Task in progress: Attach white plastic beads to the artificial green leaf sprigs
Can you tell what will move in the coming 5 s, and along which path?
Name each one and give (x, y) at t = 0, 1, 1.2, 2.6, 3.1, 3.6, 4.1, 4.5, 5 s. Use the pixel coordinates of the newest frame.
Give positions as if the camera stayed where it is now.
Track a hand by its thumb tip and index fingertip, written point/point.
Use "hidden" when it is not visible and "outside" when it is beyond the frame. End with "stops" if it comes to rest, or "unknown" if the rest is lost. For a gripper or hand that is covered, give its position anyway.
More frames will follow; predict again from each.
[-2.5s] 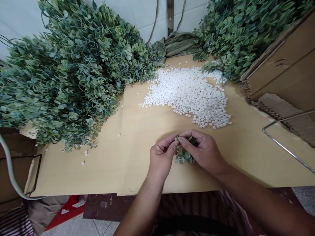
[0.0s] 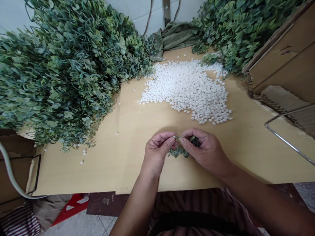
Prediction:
small white plastic bead: (175, 137) (175, 137) (175, 137) (183, 129) (175, 139) (183, 140) (166, 151) (166, 156) (175, 152)
left hand: (178, 139)/(174, 136) (178, 138)/(174, 135) (178, 138)/(174, 135) (172, 138)/(170, 131) (176, 144)/(176, 138) (184, 148)/(178, 140) (175, 143)/(172, 136) (172, 142)/(173, 138) (186, 141)/(178, 139)
right hand: (181, 140)/(182, 144) (181, 141)/(182, 145) (182, 140)/(182, 144) (186, 131)/(187, 137) (176, 147)/(179, 146) (181, 146)/(183, 151) (199, 131)/(189, 138) (179, 152)/(178, 147) (183, 142)/(180, 143)

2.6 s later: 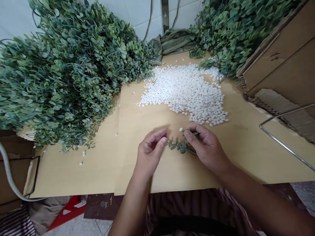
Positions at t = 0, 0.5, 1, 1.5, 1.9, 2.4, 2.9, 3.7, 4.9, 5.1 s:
green artificial leaf sprig: (181, 145) (182, 147) (184, 147) (181, 152) (177, 153) (182, 149) (183, 150) (199, 141) (197, 145) (194, 146)
small white plastic bead: (181, 130) (174, 140) (181, 140) (164, 151) (164, 156) (173, 152) (173, 152) (179, 137) hidden hidden
left hand: (170, 139)/(169, 132) (175, 144)/(174, 139) (182, 148)/(176, 140) (173, 143)/(170, 137) (170, 143)/(171, 139) (184, 141)/(176, 140) (187, 140)/(180, 143) (181, 142)/(175, 145) (192, 133)/(191, 128) (190, 135)/(189, 130)
right hand: (183, 132)/(185, 138) (175, 147)/(177, 147) (179, 147)/(181, 151) (195, 131)/(187, 138) (177, 152)/(176, 147) (181, 142)/(179, 143) (184, 146)/(182, 148) (211, 131)/(211, 130) (197, 135)/(195, 141) (193, 137)/(192, 145)

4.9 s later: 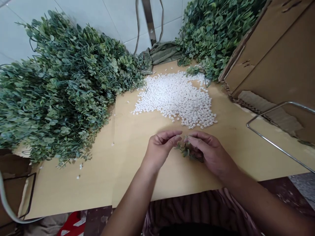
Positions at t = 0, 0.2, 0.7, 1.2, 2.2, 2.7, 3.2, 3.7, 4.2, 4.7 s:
green artificial leaf sprig: (187, 149) (185, 150) (185, 147) (187, 147) (188, 147) (188, 147) (188, 149) (187, 146) (180, 154) (181, 153)
small white plastic bead: hidden hidden hidden hidden hidden hidden hidden (175, 139) (174, 164) hidden
small white plastic bead: hidden (175, 138) (175, 139) (175, 139) (178, 140) (179, 142) (181, 142) (183, 142) (173, 145) (172, 153)
left hand: (182, 137)/(181, 132) (180, 140)/(179, 135) (180, 140)/(178, 136) (179, 140)/(175, 137) (182, 142)/(177, 139) (186, 144)/(179, 140) (189, 147)/(182, 145) (175, 138)/(175, 133) (171, 140)/(178, 138) (174, 139)/(179, 141)
right hand: (186, 139)/(186, 145) (183, 141)/(183, 149) (183, 140)/(183, 145) (184, 142)/(183, 145) (186, 142)/(185, 146) (186, 143)/(187, 149) (186, 145)/(188, 152) (186, 144)/(184, 145) (180, 166)/(172, 161) (179, 143)/(176, 141)

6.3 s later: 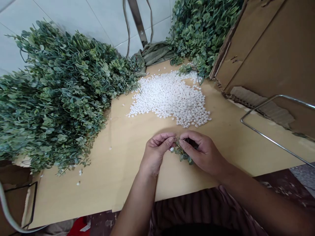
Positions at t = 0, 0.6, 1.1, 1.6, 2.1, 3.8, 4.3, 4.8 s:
left hand: (176, 139)/(174, 135) (177, 142)/(174, 138) (180, 142)/(174, 137) (182, 143)/(175, 139) (180, 141)/(177, 138) (150, 138)/(153, 137) (98, 129)/(98, 124) (97, 125)/(94, 122)
right hand: (181, 142)/(179, 146) (181, 142)/(181, 148) (182, 143)/(185, 151) (183, 143)/(186, 150) (182, 143)/(183, 150) unknown

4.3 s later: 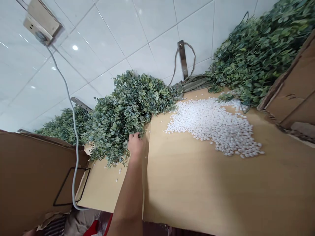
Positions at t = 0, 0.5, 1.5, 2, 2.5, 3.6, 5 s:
green artificial leaf sprig: hidden (151, 128) (205, 162) (207, 163) (208, 170) (222, 176) (218, 182)
left hand: (141, 138)/(141, 133) (150, 135)/(147, 132) (211, 183)/(214, 181) (216, 174)/(209, 167) (211, 171)/(205, 168) (206, 171)/(202, 176) (215, 170)/(208, 166)

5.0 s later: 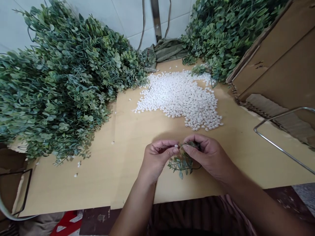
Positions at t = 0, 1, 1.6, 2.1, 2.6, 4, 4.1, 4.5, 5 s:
green artificial leaf sprig: (185, 159) (187, 164) (188, 163) (185, 163) (190, 153) (201, 160) (201, 160) (198, 166) (197, 163)
small white plastic bead: (176, 146) (179, 149) (179, 146) (183, 142) (187, 138) (188, 174) (189, 175) (188, 185) (184, 176)
small white plastic bead: hidden hidden hidden hidden hidden hidden (189, 127) (185, 143) (189, 146)
left hand: (183, 149)/(177, 145) (187, 151)/(180, 147) (183, 148)/(181, 144) (185, 148)/(181, 146) (181, 156)/(178, 148) (186, 126)/(189, 126) (188, 128)/(190, 128) (190, 146)/(185, 140) (194, 148)/(188, 143)
right hand: (182, 148)/(182, 149) (182, 149)/(183, 154) (183, 148)/(183, 152) (183, 149)/(182, 152) (189, 143)/(190, 145) (198, 145)/(195, 149) (198, 145)/(194, 147) (193, 149)/(189, 153) (194, 150)/(193, 158)

